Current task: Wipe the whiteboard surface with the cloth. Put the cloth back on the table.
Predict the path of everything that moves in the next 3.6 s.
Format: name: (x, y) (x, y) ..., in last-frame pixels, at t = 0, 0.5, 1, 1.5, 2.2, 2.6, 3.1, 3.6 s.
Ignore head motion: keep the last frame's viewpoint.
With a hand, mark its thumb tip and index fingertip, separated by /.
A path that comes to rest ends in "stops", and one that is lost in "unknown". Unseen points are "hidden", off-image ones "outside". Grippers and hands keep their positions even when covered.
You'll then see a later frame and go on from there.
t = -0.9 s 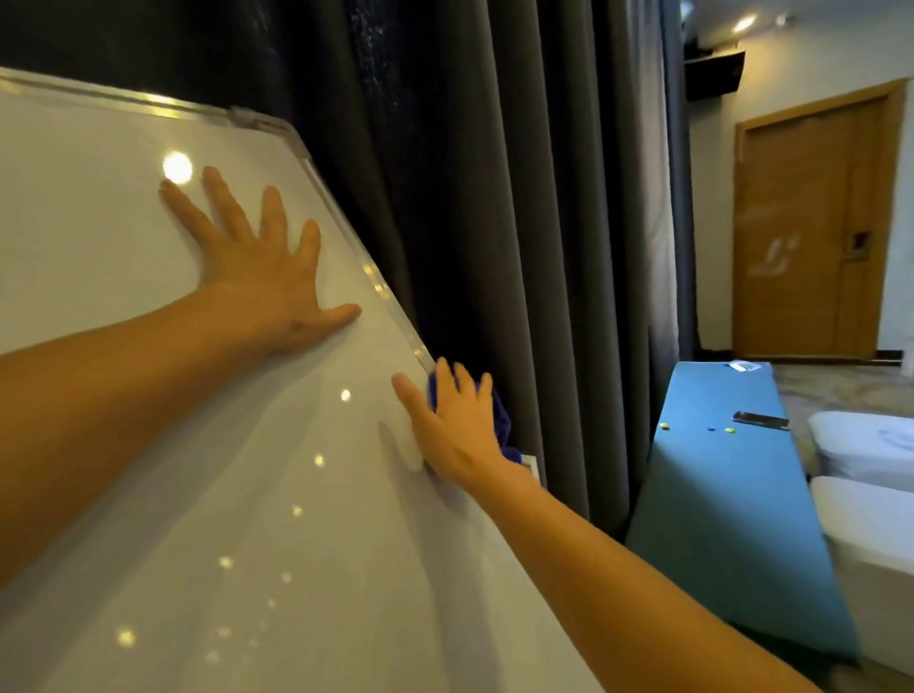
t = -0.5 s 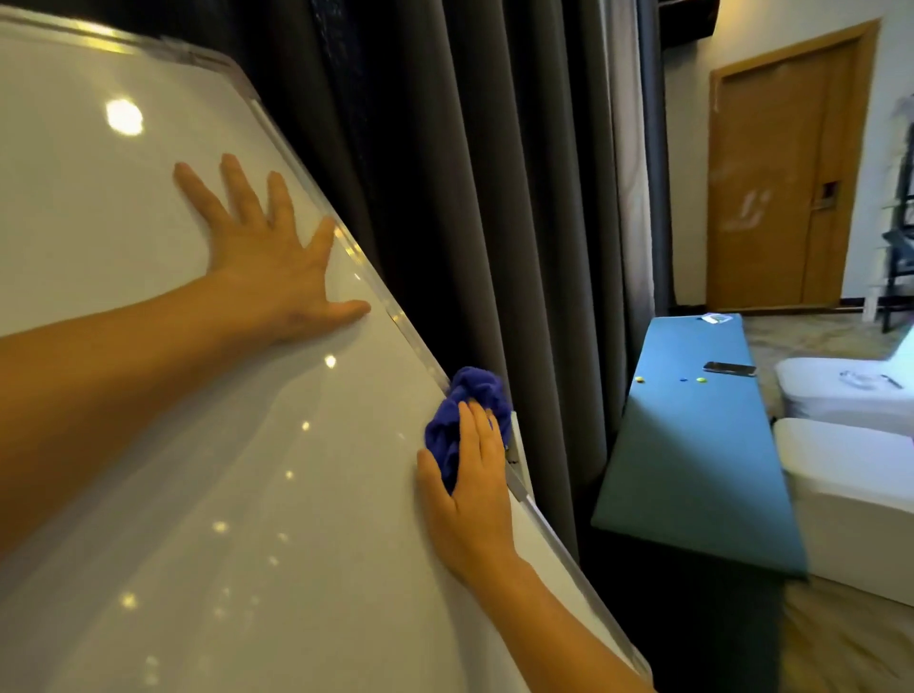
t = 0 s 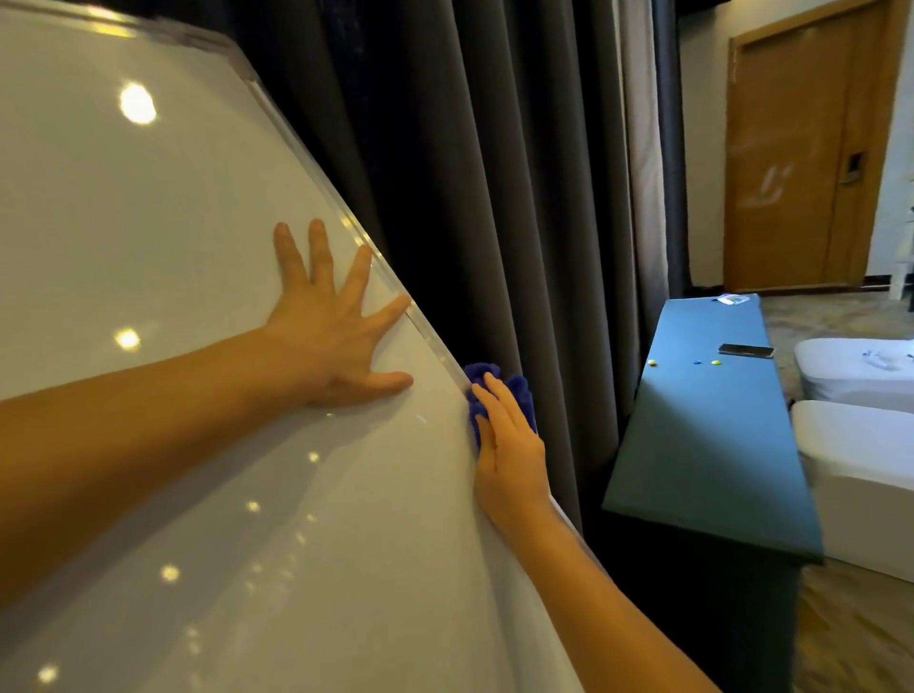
blue cloth: (500, 402) (627, 573) (598, 563) (629, 533) outside outside outside (839, 456)
left hand: (415, 373)/(412, 282) (466, 431)/(464, 335) (497, 451)/(481, 353) (672, 612)/(597, 498) outside outside outside (803, 444)/(790, 450)
right hand: (479, 421)/(483, 385) (620, 569)/(610, 560) (598, 557)/(590, 573) (674, 521)/(635, 511) outside outside outside (827, 424)/(817, 429)

